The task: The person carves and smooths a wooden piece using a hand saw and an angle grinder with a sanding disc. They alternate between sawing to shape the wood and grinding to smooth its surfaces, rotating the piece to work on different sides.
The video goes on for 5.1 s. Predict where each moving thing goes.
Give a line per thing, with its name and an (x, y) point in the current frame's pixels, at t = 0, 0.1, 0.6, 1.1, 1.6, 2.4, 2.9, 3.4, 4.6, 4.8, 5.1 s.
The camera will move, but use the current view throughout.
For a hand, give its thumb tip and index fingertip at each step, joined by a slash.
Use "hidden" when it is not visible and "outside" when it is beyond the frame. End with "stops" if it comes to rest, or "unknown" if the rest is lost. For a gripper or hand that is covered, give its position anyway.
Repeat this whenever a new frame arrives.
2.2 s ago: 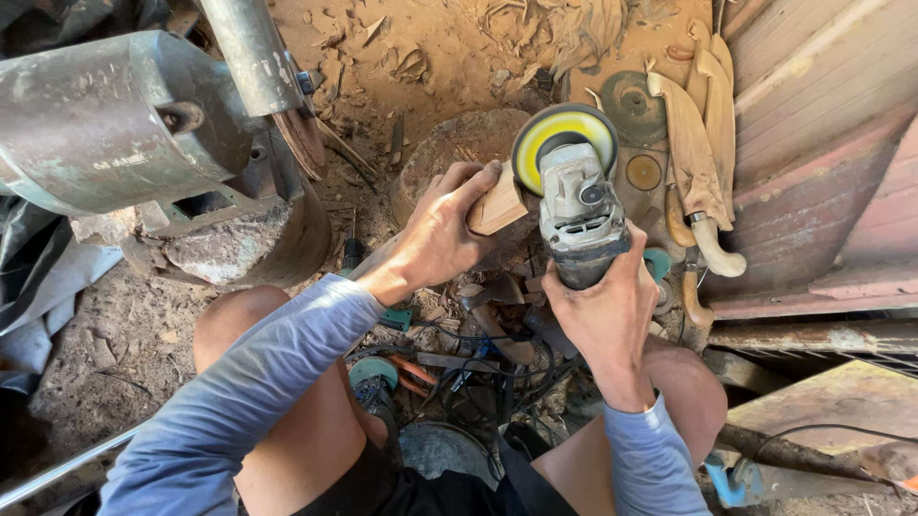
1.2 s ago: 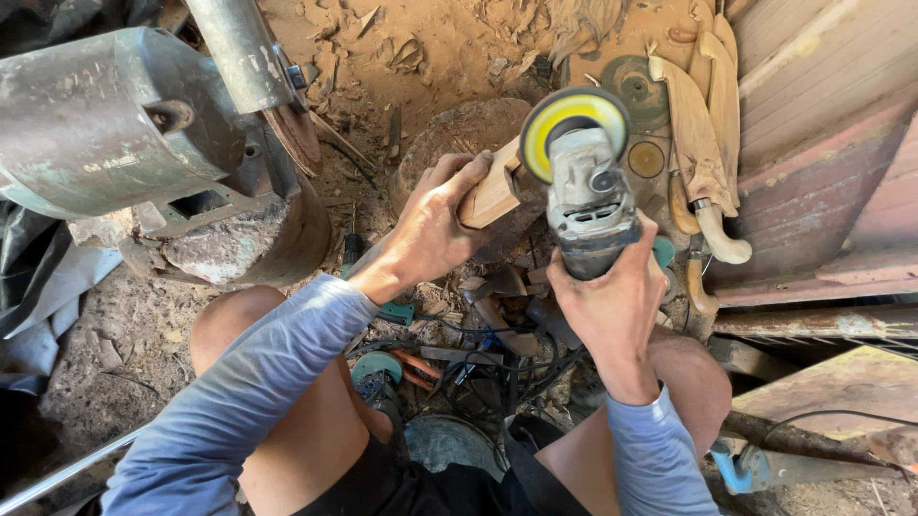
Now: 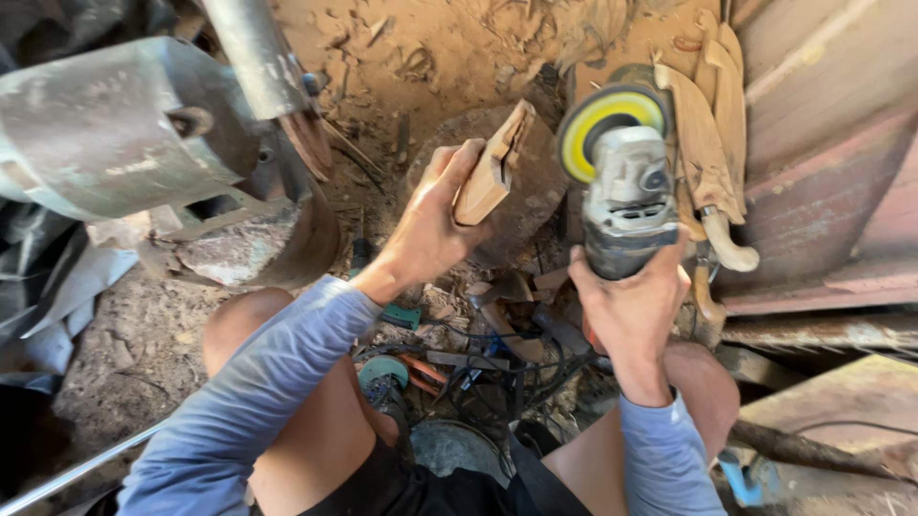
angle grinder with sanding disc: (628, 205) (633, 209) (633, 210) (601, 228) (591, 229) (582, 231) (584, 230) (584, 231) (565, 232) (579, 225) (570, 227)
curved wooden sheath: (489, 172) (477, 162) (478, 164) (463, 212) (465, 227) (465, 228) (467, 229) (467, 231) (467, 216) stops
left hand: (495, 227)/(483, 138) (504, 216)/(463, 124) (495, 226)/(466, 129) (459, 257)/(477, 175) (450, 263)/(480, 189) (450, 263)/(481, 190) (454, 262)/(484, 192) (454, 263)/(483, 191) (461, 252)/(478, 178) stops
right hand: (578, 246)/(639, 222) (581, 246)/(649, 216) (580, 249)/(630, 216) (566, 278)/(601, 229) (561, 280)/(595, 227) (555, 287)/(584, 224) (557, 285)/(586, 224) (556, 286)/(583, 226) (547, 278)/(595, 225) (554, 272)/(605, 227) (549, 275)/(596, 227)

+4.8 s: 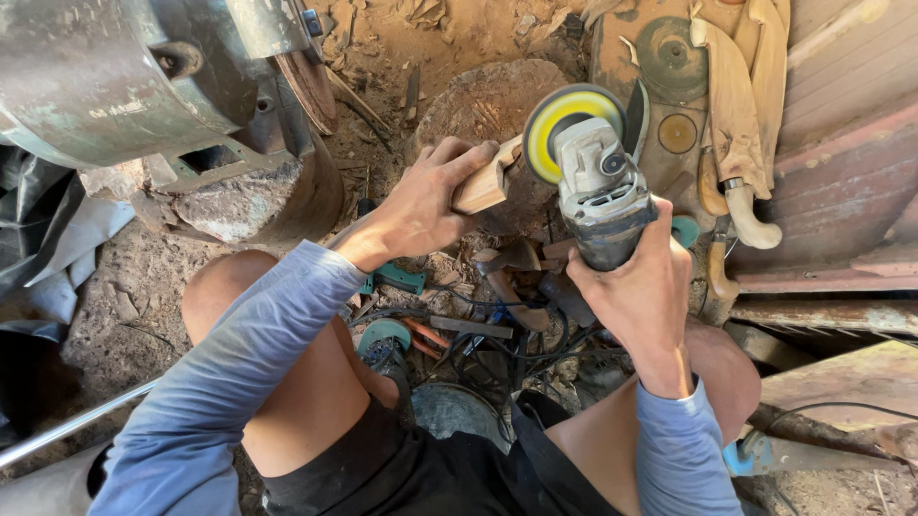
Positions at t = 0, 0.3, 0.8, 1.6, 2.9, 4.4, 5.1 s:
angle grinder with sanding disc: (602, 198) (592, 200) (653, 201) (619, 203) (600, 203) (451, 131) (442, 126)
curved wooden sheath: (483, 183) (479, 181) (461, 183) (465, 121) (422, 241) (473, 239) (571, 227)
left hand: (474, 227)/(494, 146) (476, 225)/(493, 141) (491, 165)/(446, 83) (478, 154)/(475, 118) (562, 319)/(551, 243) (432, 185)/(413, 132) (528, 182)/(574, 218)
right hand: (572, 248)/(631, 201) (566, 251)/(621, 201) (600, 240)/(640, 202) (573, 251)/(614, 204) (607, 191)/(580, 187) (514, 224)/(520, 205) (580, 277)/(611, 253)

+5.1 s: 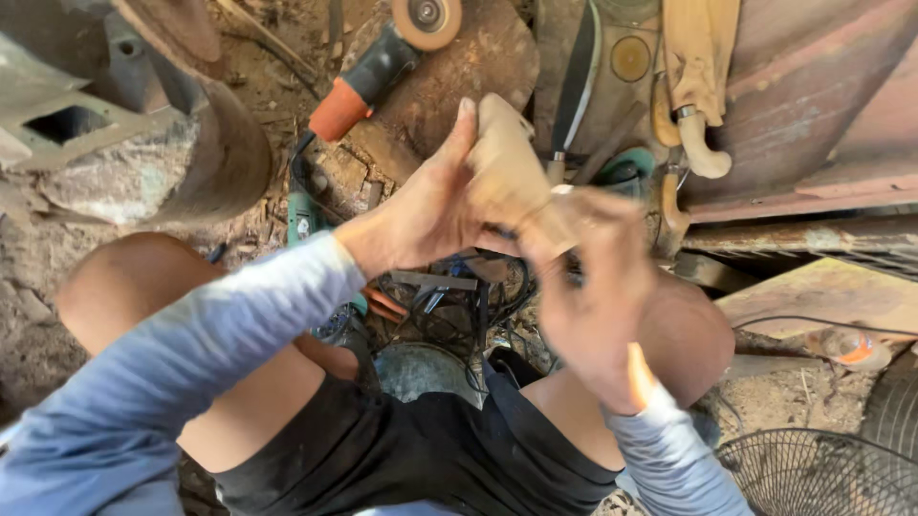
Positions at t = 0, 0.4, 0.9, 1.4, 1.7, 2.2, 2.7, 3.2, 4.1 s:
curved wooden sheath: (509, 175) (451, 92) (385, 22) outside outside outside (449, 2) outside (507, 59)
machete with wooden handle: (571, 107) (575, 98) (565, 109) (592, 163) (588, 187) (539, 216) (518, 222) (485, 219) (451, 245)
left hand: (465, 123)/(522, 159) (403, 7)/outside outside outside outside outside outside outside (501, 24)/(513, 9)
right hand: (528, 229)/(558, 200) (552, 168)/(562, 146) (540, 199)/(564, 168) (561, 177)/(571, 169) (542, 346)/(557, 334) (559, 392)/(587, 391) (499, 341)/(532, 333) (491, 342)/(514, 308) (624, 144)/(650, 125)

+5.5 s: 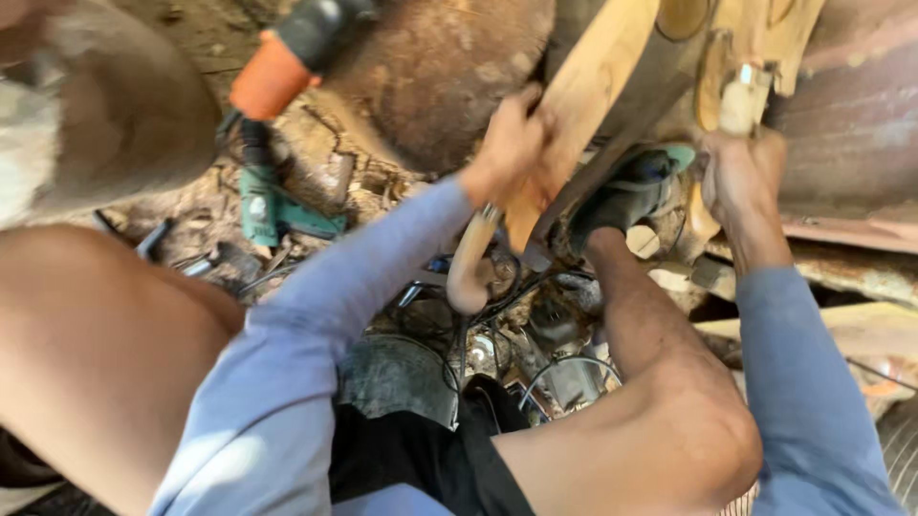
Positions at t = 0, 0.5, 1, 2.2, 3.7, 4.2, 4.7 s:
curved wooden sheath: (581, 100) (449, 190) (395, 203) (286, 378) stops
machete with wooden handle: (473, 255) (467, 342) (459, 321) (398, 415) stops
curved wooden sheath: (753, 26) (809, 39) (577, 102) (486, 182) hidden hidden (436, 13)
machete with pale wooden handle: (739, 107) (694, 235) (545, 287) (441, 453) (450, 357) (545, 325) (525, 202)
left hand: (547, 120)/(543, 97) (442, 239)/(434, 219) (401, 236)/(394, 224) (362, 254)/(517, 220) unknown
right hand: (703, 142)/(707, 139) (638, 275)/(684, 263) (513, 284)/(539, 284) (445, 400)/(477, 403) (390, 495)/(416, 468) (487, 450)/(502, 442) (480, 267)/(510, 259)

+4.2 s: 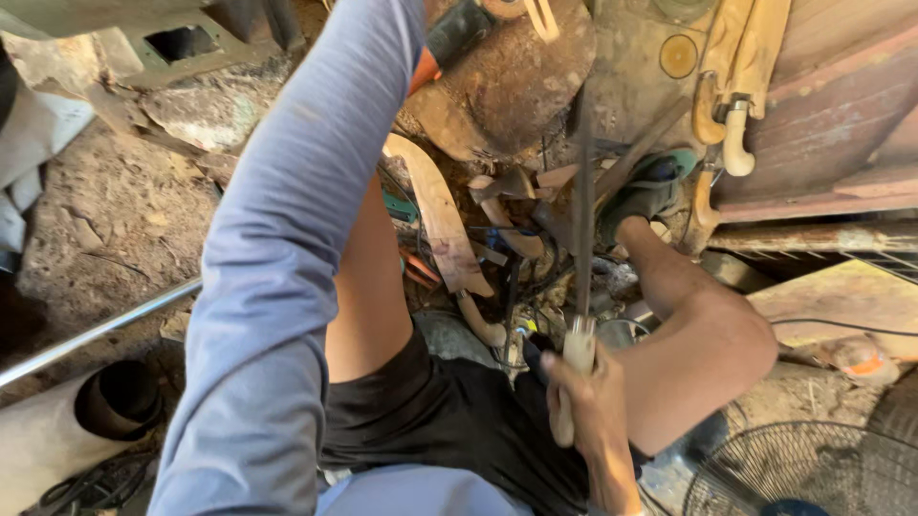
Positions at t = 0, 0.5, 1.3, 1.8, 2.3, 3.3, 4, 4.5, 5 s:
angle grinder with sanding disc: (453, 36) (453, 36) (453, 36) (453, 36) (541, 48) (735, 76) (684, 134) (657, 152) (674, 160)
curved wooden sheath: hidden (493, 49) (493, 51) (449, 71) outside (528, 64) (415, 180) (407, 184) (407, 184)
machete with pale wooden handle: (582, 272) (548, 203) (587, 150) (547, 204) (544, 182) stops
right hand: (548, 367)/(558, 367) (512, 262)/(537, 256) (553, 221)/(568, 218) (517, 237)/(545, 225) (394, 42)/(400, 7) (698, 118)/(683, 89) (719, 161)/(665, 145) (683, 158)/(650, 141) (676, 165)/(660, 148)

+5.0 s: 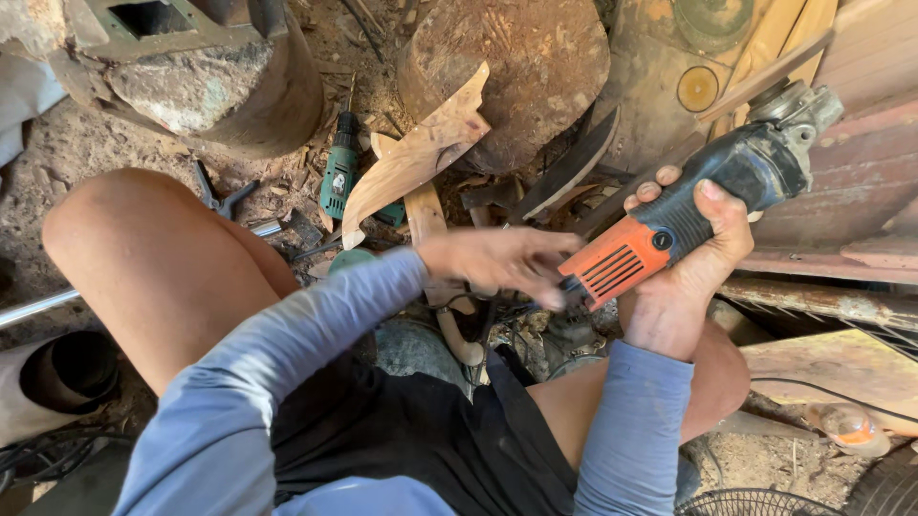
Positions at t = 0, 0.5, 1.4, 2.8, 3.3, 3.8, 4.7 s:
angle grinder with sanding disc: (696, 204) (684, 180) (667, 163) (630, 156) (627, 158) (654, 155) (641, 156)
curved wooden sheath: (416, 155) (444, 116) (473, 110) (490, 103) stops
left hand: (553, 296)/(579, 256) (450, 140)/(452, 88) (465, 150)/(481, 33) (448, 149)/(489, 33) (455, 159)/(495, 44) (453, 152)/(501, 38) (462, 161)/(501, 46)
right hand: (712, 190)/(700, 164) (631, 196)/(660, 175) (572, 191)/(648, 168) (550, 198)/(624, 169) (550, 198)/(624, 169) (569, 194)/(647, 167) (560, 197)/(634, 168)

